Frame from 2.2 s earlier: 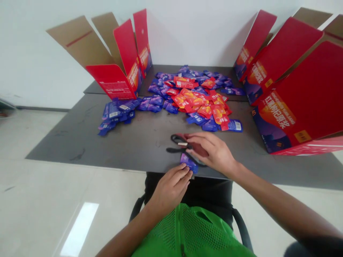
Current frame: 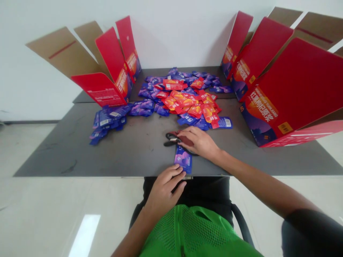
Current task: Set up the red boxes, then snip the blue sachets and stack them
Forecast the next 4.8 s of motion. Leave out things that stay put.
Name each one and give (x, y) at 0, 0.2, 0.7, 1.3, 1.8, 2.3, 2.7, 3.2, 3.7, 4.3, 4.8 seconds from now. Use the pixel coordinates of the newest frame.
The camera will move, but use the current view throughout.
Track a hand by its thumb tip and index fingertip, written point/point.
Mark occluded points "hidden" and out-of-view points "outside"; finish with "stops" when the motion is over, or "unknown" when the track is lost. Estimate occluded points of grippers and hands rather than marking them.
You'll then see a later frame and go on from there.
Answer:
black and dark red scissors: (181, 141) (178, 148) (181, 139) (179, 138) (178, 143) (216, 144) (230, 147) (232, 147) (227, 148) (179, 152) (176, 156)
left hand: (184, 183)/(187, 174) (184, 183)/(187, 175) (184, 183)/(188, 174) (183, 183)/(187, 173) (183, 183)/(187, 174) (189, 179)/(191, 164) (183, 178)/(190, 168) (173, 154)/(166, 149) (181, 168)/(180, 159) (183, 179)/(187, 171) (183, 179)/(186, 171)
right hand: (180, 147)/(177, 139) (180, 151)/(176, 141) (180, 144)/(176, 135) (179, 142)/(176, 134) (179, 143)/(176, 137) (218, 148)/(219, 138) (230, 150)/(234, 142) (232, 149)/(235, 142) (227, 149)/(230, 141) (181, 152)/(176, 145) (179, 156)/(173, 149)

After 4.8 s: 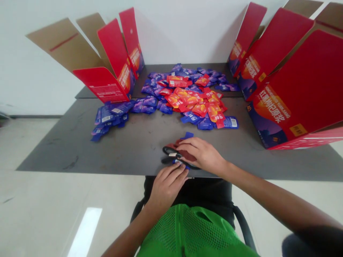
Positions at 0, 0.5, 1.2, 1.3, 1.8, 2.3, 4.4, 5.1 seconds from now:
black and dark red scissors: (179, 155) (176, 158) (181, 140) (183, 133) (184, 133) (183, 135) (225, 142) (226, 144)
blue sachet: (184, 153) (184, 151) (184, 155) (184, 152) (184, 153) (184, 154) (109, 109) (113, 108)
left hand: (185, 179)/(189, 171) (185, 179)/(188, 173) (186, 178)/(189, 171) (186, 178)/(189, 171) (186, 177)/(188, 171) (186, 177)/(189, 170) (108, 109)/(113, 107) (125, 115)/(122, 109)
right hand: (182, 156)/(177, 148) (179, 158)/(174, 151) (182, 142)/(179, 135) (183, 139)/(179, 132) (183, 139)/(180, 131) (183, 138)/(180, 131) (226, 147)/(228, 137) (225, 146)/(226, 137)

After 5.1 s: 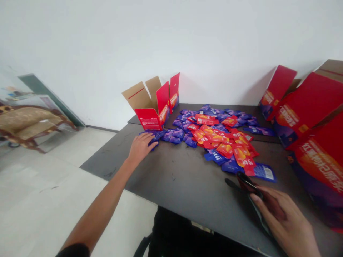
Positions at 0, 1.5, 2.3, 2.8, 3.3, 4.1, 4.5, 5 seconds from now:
black and dark red scissors: (255, 198) (254, 198) (250, 192) (202, 181) (199, 184) (193, 187) (200, 171) (200, 176)
blue sachet: (191, 142) (187, 146) (209, 194) (208, 195) (208, 196) (208, 196) (207, 194) (207, 198)
left hand: (157, 143)/(156, 137) (179, 151)/(186, 147) (212, 235)/(215, 216) (209, 232)/(216, 224) (208, 231)/(215, 225) (209, 231)/(213, 224) stops
right hand: (253, 201)/(255, 189) (253, 197)/(252, 187) (249, 190)/(251, 181) (202, 184)/(199, 174) (200, 187)/(197, 178) (197, 190)/(193, 181) (201, 175)/(197, 168) (202, 181)/(198, 172)

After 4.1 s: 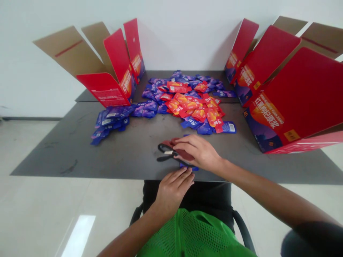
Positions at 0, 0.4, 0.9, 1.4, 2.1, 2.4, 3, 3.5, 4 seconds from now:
black and dark red scissors: (175, 153) (180, 138) (181, 142) (180, 147) (175, 166) (181, 138) (184, 137) (228, 148) (237, 152)
blue sachet: (189, 157) (188, 156) (188, 159) (188, 162) (187, 153) (187, 158) (188, 159) (189, 158) (181, 153)
left hand: (193, 183)/(195, 177) (194, 183)/(195, 176) (192, 184)/(193, 177) (189, 184)/(192, 181) (188, 184)/(191, 182) (188, 184)/(192, 181) (189, 184)/(192, 180) (190, 181)/(193, 167) (172, 161)/(171, 159)
right hand: (179, 155)/(174, 148) (181, 141)/(177, 136) (182, 146)/(178, 139) (182, 152)/(178, 143) (178, 167)/(172, 160) (182, 140)/(179, 134) (186, 137)/(181, 133) (228, 152)/(231, 143) (237, 153)/(241, 147)

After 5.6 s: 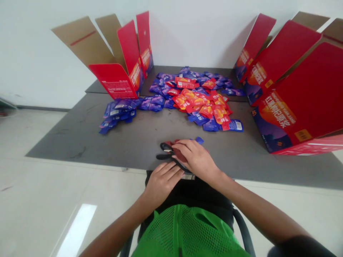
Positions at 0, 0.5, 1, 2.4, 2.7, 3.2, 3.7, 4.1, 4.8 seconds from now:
black and dark red scissors: (175, 155) (175, 145) (188, 135) (234, 143) (231, 144) (229, 145) (228, 146) stops
blue sachet: (190, 150) (180, 155) (185, 153) (166, 137) (114, 97) (127, 104) (123, 104) stops
left hand: (181, 176)/(185, 172) (182, 176)/(187, 171) (182, 175)/(187, 169) (147, 153)/(156, 143) (108, 103)/(114, 96) (125, 104)/(126, 103) (153, 116)/(149, 114) (192, 129)/(193, 121) (188, 117)/(192, 113)
right hand: (177, 155)/(173, 146) (179, 147)/(177, 137) (189, 138)/(186, 129) (235, 148)/(235, 139) (233, 148)/(233, 140) (231, 149)/(231, 140) stops

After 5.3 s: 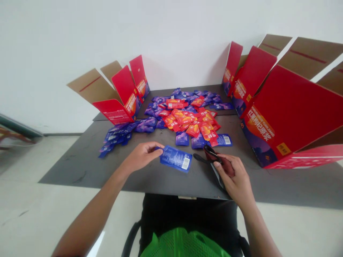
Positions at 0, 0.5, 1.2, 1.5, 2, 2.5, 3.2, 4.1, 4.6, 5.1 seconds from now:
black and dark red scissors: (215, 163) (214, 162) (190, 159) (173, 169) (168, 173) (167, 174) (176, 154) stops
blue sachet: (176, 158) (181, 168) (179, 171) (176, 174) (177, 170) (178, 170) (177, 171) stops
left hand: (163, 150)/(165, 149) (169, 173)/(166, 172) (169, 199)/(175, 190) (169, 200)/(175, 193) (169, 200)/(175, 194) (169, 199)/(175, 194) (169, 198)/(176, 194) stops
right hand: (217, 164)/(218, 156) (216, 164)/(218, 156) (189, 163)/(191, 153) (173, 170)/(171, 161) (171, 173)/(168, 164) (170, 172)/(166, 165) (175, 160)/(173, 153) (175, 160)/(172, 153) (177, 161)/(173, 152) (176, 159)/(174, 150)

